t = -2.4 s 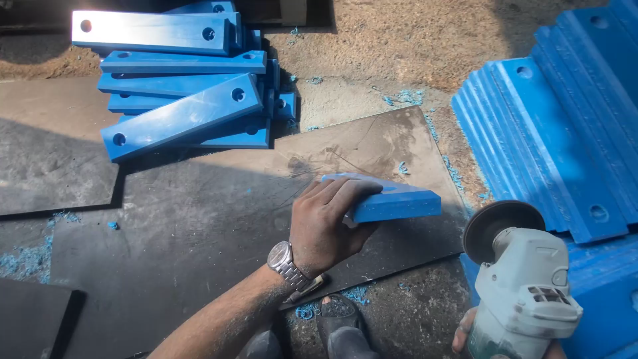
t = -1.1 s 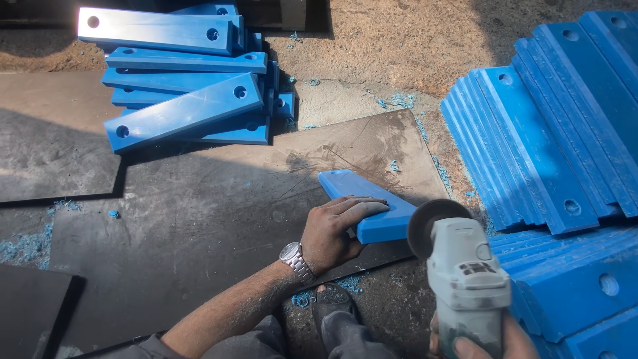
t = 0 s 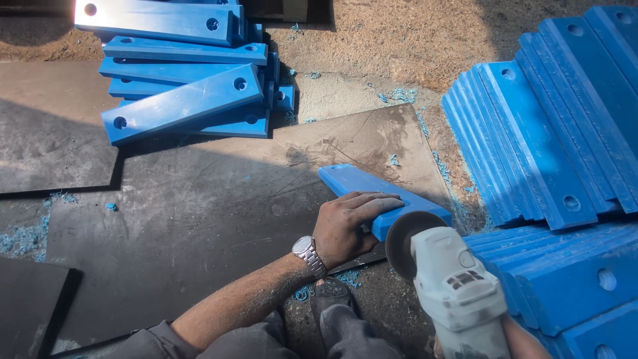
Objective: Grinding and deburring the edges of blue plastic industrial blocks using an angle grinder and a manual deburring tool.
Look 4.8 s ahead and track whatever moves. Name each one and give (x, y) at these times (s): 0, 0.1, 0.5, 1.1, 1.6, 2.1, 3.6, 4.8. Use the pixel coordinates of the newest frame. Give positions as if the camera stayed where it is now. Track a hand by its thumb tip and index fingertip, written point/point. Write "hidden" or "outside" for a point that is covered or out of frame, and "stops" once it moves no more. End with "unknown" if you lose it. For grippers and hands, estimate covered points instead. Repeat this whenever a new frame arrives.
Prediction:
angle grinder: (454, 289) (448, 286) (521, 287) (418, 239) (421, 225) (423, 225) (423, 239) (423, 239)
blue plastic block with two holes: (384, 199) (385, 197) (371, 181) (253, 139) (300, 218) (310, 235) (301, 254) outside
left hand: (380, 233)/(399, 200) (380, 233)/(400, 202) (349, 197)/(355, 168) (237, 188)/(207, 167) (365, 249)/(379, 222) (372, 264)/(373, 255) (239, 239)/(241, 246) (280, 235)/(283, 237)
right hand: (553, 344)/(547, 296) (556, 346)/(550, 298) (542, 312)/(485, 312) (404, 275)/(431, 243) (414, 261)/(422, 237) (405, 261)/(433, 249) (396, 276)/(397, 277) unknown

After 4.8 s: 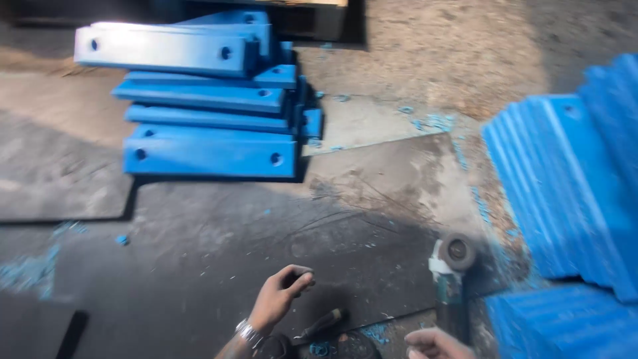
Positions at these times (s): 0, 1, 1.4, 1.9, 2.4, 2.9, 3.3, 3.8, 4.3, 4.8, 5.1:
angle grinder: (452, 279) (452, 279) (452, 279) (452, 279) (471, 275) (471, 288) (481, 296) (459, 287) (457, 285) (409, 287) (407, 284)
blue plastic block with two holes: hidden (634, 175) (592, 181) (339, 268) (289, 250) (323, 238) stops
left hand: (310, 274)/(313, 273) (334, 284)/(328, 281) (336, 293)/(331, 290) (322, 291)/(333, 270) (274, 282)/(282, 261) (311, 272)/(313, 247) (302, 267)/(306, 249) (305, 264)/(307, 250) stops

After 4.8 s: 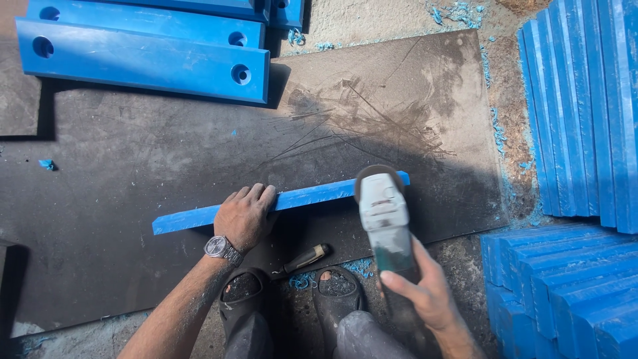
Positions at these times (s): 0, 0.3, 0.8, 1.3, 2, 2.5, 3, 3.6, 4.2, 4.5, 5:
angle grinder: (389, 237) (386, 236) (354, 241) (464, 246) (442, 236) (348, 246) (397, 241) (426, 235) (355, 250) (348, 238) (308, 252)
blue plastic block with two holes: (282, 200) (281, 201) (281, 200) (284, 197) (356, 191) (360, 187) (362, 191) (362, 190) (366, 190) (364, 186) (360, 186)
left hand: (269, 210)/(270, 190) (269, 209)/(268, 192) (268, 207)/(267, 195) (229, 216)/(233, 196) (273, 219)/(282, 193) (261, 219)/(270, 193) (260, 219)/(271, 193) (256, 225)/(259, 197) (259, 220)/(259, 197) stops
right hand: (387, 274)/(390, 233) (384, 270)/(386, 230) (362, 276)/(371, 227) (461, 268)/(455, 244) (440, 262)/(454, 219) (359, 282)/(374, 228) (399, 270)/(413, 224) (425, 259)/(439, 217) (363, 281)/(372, 230) (357, 272)/(367, 219) (326, 287)/(330, 232)

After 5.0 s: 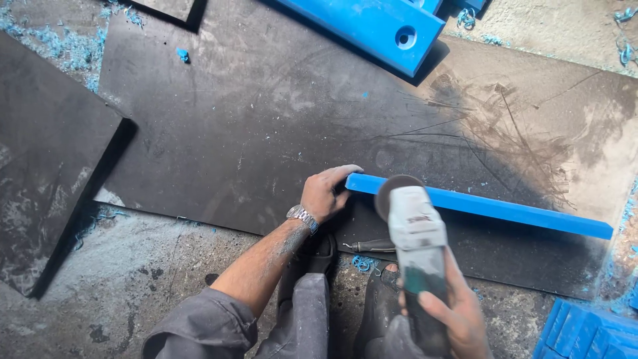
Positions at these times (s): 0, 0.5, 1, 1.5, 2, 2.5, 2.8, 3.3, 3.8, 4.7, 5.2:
angle grinder: (419, 254) (405, 242) (389, 240) (423, 251) (429, 260) (467, 269) (594, 316) (578, 307) outside hidden hidden
blue plastic block with two holes: (478, 205) (478, 204) (480, 206) (477, 207) (476, 209) (468, 205) (472, 214) (475, 208) (506, 202) outside outside
left hand: (347, 188)/(358, 166) (349, 187)/(357, 165) (347, 189)/(357, 167) (347, 189)/(358, 167) (348, 190)/(358, 168) (344, 189)/(356, 168) (366, 201)/(378, 179) (367, 202)/(384, 183) (392, 201)/(409, 177) outside outside
right hand: (421, 294)/(428, 238) (409, 278)/(422, 223) (394, 281)/(411, 225) (422, 291)/(436, 234) (430, 299)/(442, 246) (481, 307)/(482, 252) (602, 337)/(605, 297) (593, 336)/(597, 288) outside unknown

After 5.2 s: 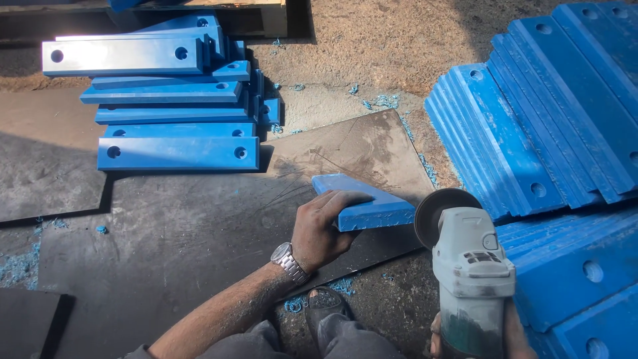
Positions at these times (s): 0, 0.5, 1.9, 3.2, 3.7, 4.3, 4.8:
angle grinder: hidden (452, 278) (458, 267) hidden hidden (430, 263) (393, 247)
blue plastic block with two holes: (364, 202) (364, 203) (355, 199) (368, 203) (367, 153) (275, 228) (279, 238)
left hand: (363, 222)/(364, 197) (365, 226)/(369, 199) (364, 221)/(372, 192) (367, 229)/(385, 197) (335, 180)/(330, 150) (310, 227)/(313, 212) (250, 244)/(252, 234)

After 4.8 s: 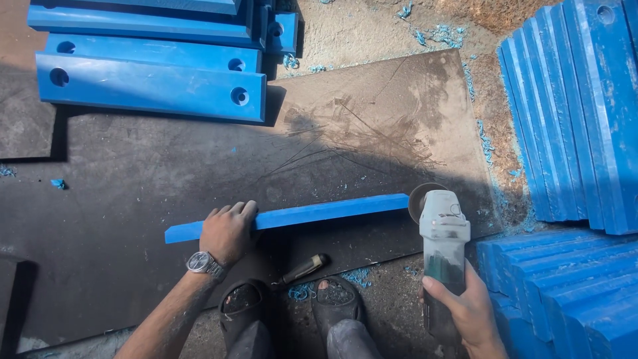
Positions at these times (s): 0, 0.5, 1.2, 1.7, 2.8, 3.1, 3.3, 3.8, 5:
angle grinder: (443, 254) (360, 255) (466, 265) (387, 250) (323, 254) (382, 252) (301, 263) (355, 260) (563, 263)
blue plastic block with two holes: (289, 216) (289, 213) (348, 208) (354, 207) (356, 204) (355, 205) (358, 204) (358, 205) (343, 195)
left hand: (252, 223)/(254, 209) (250, 217)/(250, 211) (306, 220)/(309, 206) (261, 234)/(268, 218) (255, 238)/(256, 216) (255, 238)/(257, 215) (255, 239)/(256, 215) (257, 241)/(258, 218) (241, 230)/(233, 207)
right hand: (427, 281)/(432, 263) (348, 288)/(363, 261) (452, 280)/(455, 268) (375, 278)/(386, 257) (322, 292)/(328, 260) (376, 283)/(379, 264) (303, 303)/(308, 270) (356, 294)/(360, 263) (548, 288)/(532, 253)

